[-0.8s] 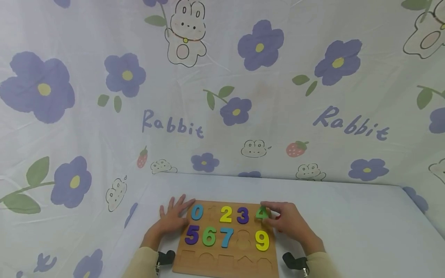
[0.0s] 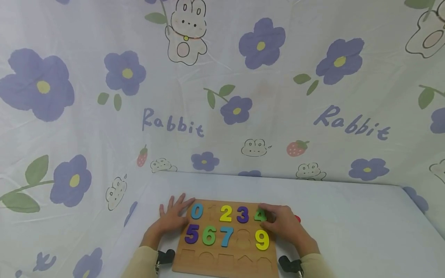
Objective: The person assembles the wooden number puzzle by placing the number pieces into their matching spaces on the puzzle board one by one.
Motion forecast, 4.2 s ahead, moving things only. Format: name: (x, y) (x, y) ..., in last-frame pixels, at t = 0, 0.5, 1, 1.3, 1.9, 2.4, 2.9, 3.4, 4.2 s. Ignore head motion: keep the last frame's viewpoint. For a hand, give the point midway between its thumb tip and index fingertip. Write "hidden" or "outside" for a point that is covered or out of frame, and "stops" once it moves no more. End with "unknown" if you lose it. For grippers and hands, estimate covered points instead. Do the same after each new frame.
red number 8 piece: (298, 219) (298, 219) (298, 219) (298, 219) (294, 223) (294, 223) (293, 225) (294, 223) (272, 228)
right hand: (259, 207) (267, 206) (283, 206) (289, 210) (290, 215) (290, 216) (290, 215) (290, 214) (269, 219)

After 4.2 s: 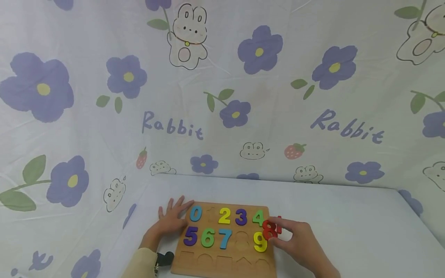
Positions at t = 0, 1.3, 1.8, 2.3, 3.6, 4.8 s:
red number 8 piece: (270, 229) (241, 241) stops
red number 1 piece: (279, 225) (279, 225) (279, 225) (279, 225) (279, 225) (265, 214)
right hand: (268, 220) (238, 233) (238, 234) (249, 226) (277, 213) (263, 206)

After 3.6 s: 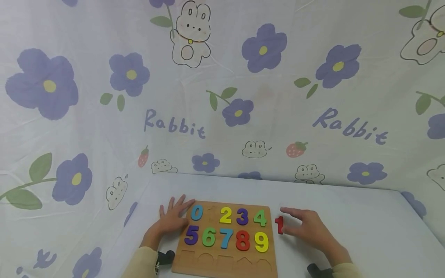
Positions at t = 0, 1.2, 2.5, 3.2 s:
red number 1 piece: (280, 225) (268, 213) (215, 209) (211, 212)
right hand: (279, 212) (265, 205) (217, 201) (213, 207)

